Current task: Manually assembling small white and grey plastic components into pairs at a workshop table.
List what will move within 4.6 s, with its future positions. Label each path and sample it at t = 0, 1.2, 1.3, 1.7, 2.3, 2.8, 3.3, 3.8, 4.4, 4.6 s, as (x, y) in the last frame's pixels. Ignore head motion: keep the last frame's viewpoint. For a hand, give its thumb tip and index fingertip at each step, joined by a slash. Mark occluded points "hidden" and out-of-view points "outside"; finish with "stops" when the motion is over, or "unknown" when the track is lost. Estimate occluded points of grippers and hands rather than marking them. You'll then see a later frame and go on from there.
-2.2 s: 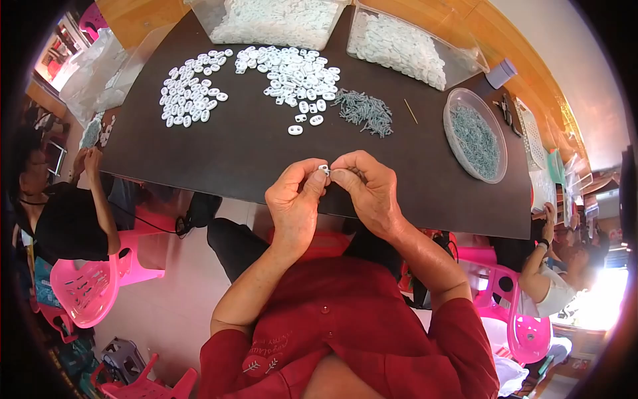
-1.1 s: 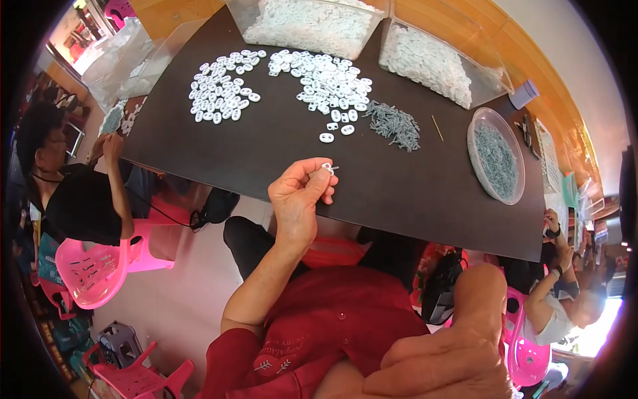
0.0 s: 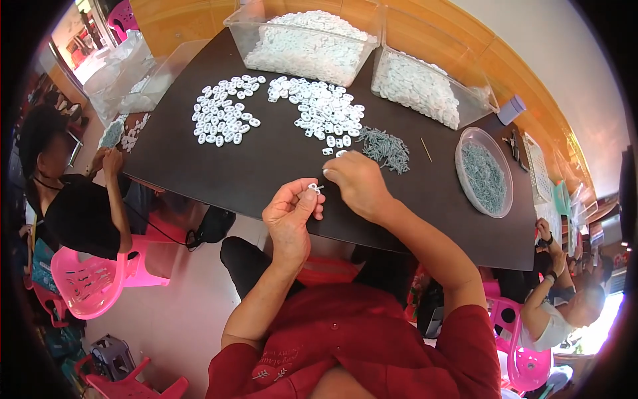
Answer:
small white plastic insert: (313, 188) (341, 209) (341, 209) (339, 211) (341, 211) (342, 213) (342, 213) (345, 216) (348, 222) (348, 222)
small grey plastic pin: (320, 188) (348, 208) (347, 209) (344, 209) hidden hidden hidden hidden hidden hidden
white oval two-hole shell: hidden (355, 204) (355, 204) (350, 205) (348, 207) (348, 209) (347, 208) (347, 210) stops
left hand: (311, 190)/(313, 180) (341, 210)/(343, 201) (341, 211)/(343, 201) (340, 213)/(341, 203) (344, 215)/(343, 196) (345, 215)/(343, 197) (344, 214)/(344, 196) (339, 213)/(342, 198) (345, 221)/(344, 200) (345, 220)/(344, 202)
right hand: (331, 176)/(327, 170) (360, 199)/(354, 193) (360, 199)/(354, 193) (355, 203)/(350, 195) (357, 206)/(350, 199) (356, 206)/(350, 200) (354, 212)/(349, 202) (351, 220)/(351, 202) (356, 218)/(352, 205) (356, 217)/(350, 208)

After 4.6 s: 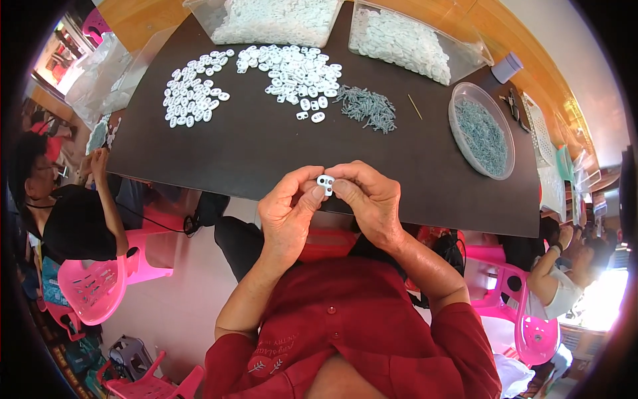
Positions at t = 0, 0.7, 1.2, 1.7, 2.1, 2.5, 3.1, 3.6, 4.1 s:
white oval two-hole shell: (325, 182) (321, 184) (324, 183) (320, 183) (323, 184) (321, 182) (320, 187) (319, 193) (325, 182)
left hand: (323, 188)/(322, 168) (314, 190)/(316, 176) (315, 185)/(320, 173) (312, 191)/(315, 173) (316, 192)/(318, 176) (311, 191)/(313, 174) (311, 195)/(313, 175) (314, 200)/(314, 183) (317, 188)/(323, 173)
right hand: (338, 183)/(330, 174) (327, 194)/(326, 175) (330, 192)/(328, 173) (327, 193)/(327, 172) (328, 191)/(330, 173) (325, 194)/(329, 172) (318, 191)/(324, 177) (317, 197)/(322, 188) (328, 185)/(333, 177)

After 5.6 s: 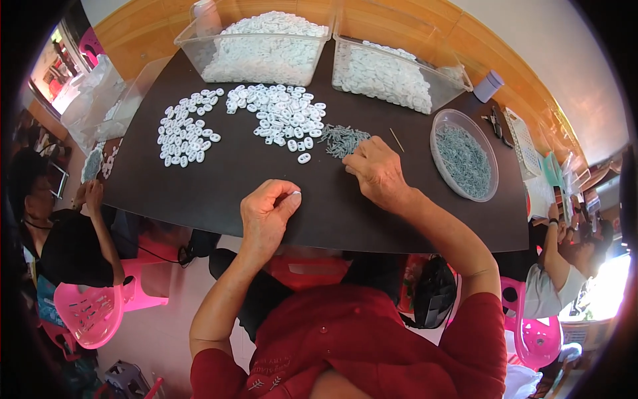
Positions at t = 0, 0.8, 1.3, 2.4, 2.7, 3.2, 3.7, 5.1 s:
small white plastic insert: (296, 194) (284, 190) (295, 200) (292, 200) (294, 192) (293, 194) (292, 196) (298, 208)
white oval two-hole shell: (304, 158) (311, 178) (306, 202) (319, 186) (309, 176) stops
small grey plastic pin: hidden hidden hidden hidden hidden hidden (322, 158) (305, 206)
right hand: (353, 168)/(349, 163) (315, 170)/(306, 168) (313, 204)/(301, 197) (323, 187)/(322, 180) (328, 158)/(329, 155) (326, 140)/(326, 138) (333, 150)/(336, 152) (309, 208)/(308, 195)

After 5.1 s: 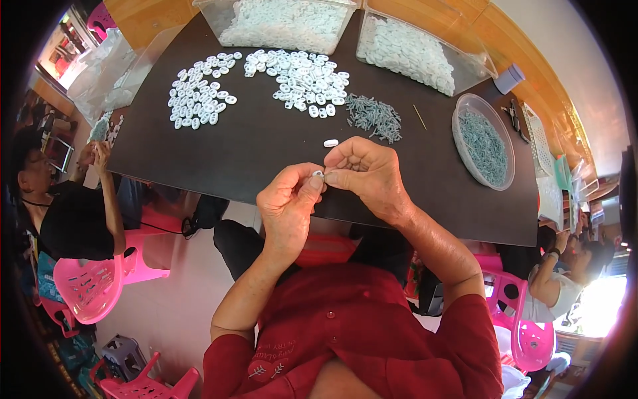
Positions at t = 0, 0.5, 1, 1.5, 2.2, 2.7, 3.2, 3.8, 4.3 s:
left hand: (321, 178)/(324, 170) (321, 180)/(322, 172) (314, 174)/(316, 166) (313, 170)/(317, 162) (326, 179)/(325, 173) (320, 179)/(324, 164) (319, 180)/(321, 159) (323, 184)/(323, 162) (318, 181)/(315, 158)

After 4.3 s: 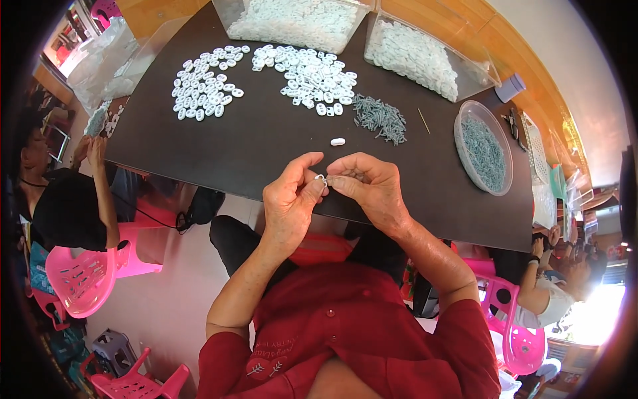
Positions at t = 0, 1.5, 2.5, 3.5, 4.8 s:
white oval two-hole shell: (337, 142) (338, 156) (324, 168) (320, 173) (318, 171)
left hand: (324, 179)/(321, 155) (318, 175)/(323, 166) (316, 177)/(315, 161) (319, 178)/(316, 159) (312, 175)/(312, 159)
right hand: (334, 180)/(331, 170) (345, 158)/(339, 150) (332, 170)/(327, 159) (332, 173)/(324, 169) (321, 184)/(319, 162)

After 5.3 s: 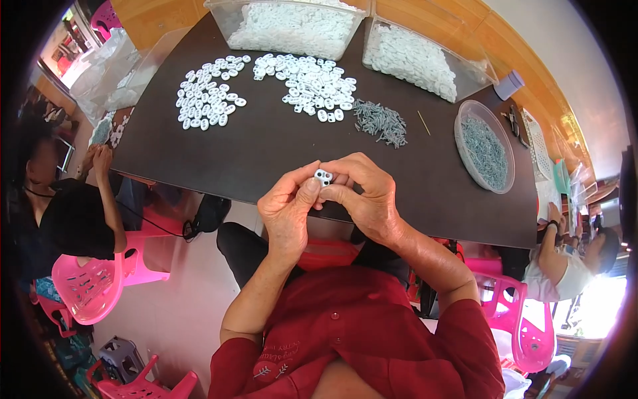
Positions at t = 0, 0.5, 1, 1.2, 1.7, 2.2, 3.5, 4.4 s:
small white plastic insert: (325, 183) (326, 185) (323, 182) (322, 183) (320, 184) (319, 184) (338, 178) hidden
white oval two-hole shell: (323, 176) (325, 179) (322, 176) (322, 177) (320, 178) (318, 177) (340, 174) hidden
right hand: (327, 190)/(325, 170) (330, 187)/(327, 170) (326, 191)/(327, 173) (330, 188)/(327, 170) (327, 185)/(326, 169) (320, 190)/(324, 169) (350, 176)/(350, 165) (340, 119)/(336, 112)

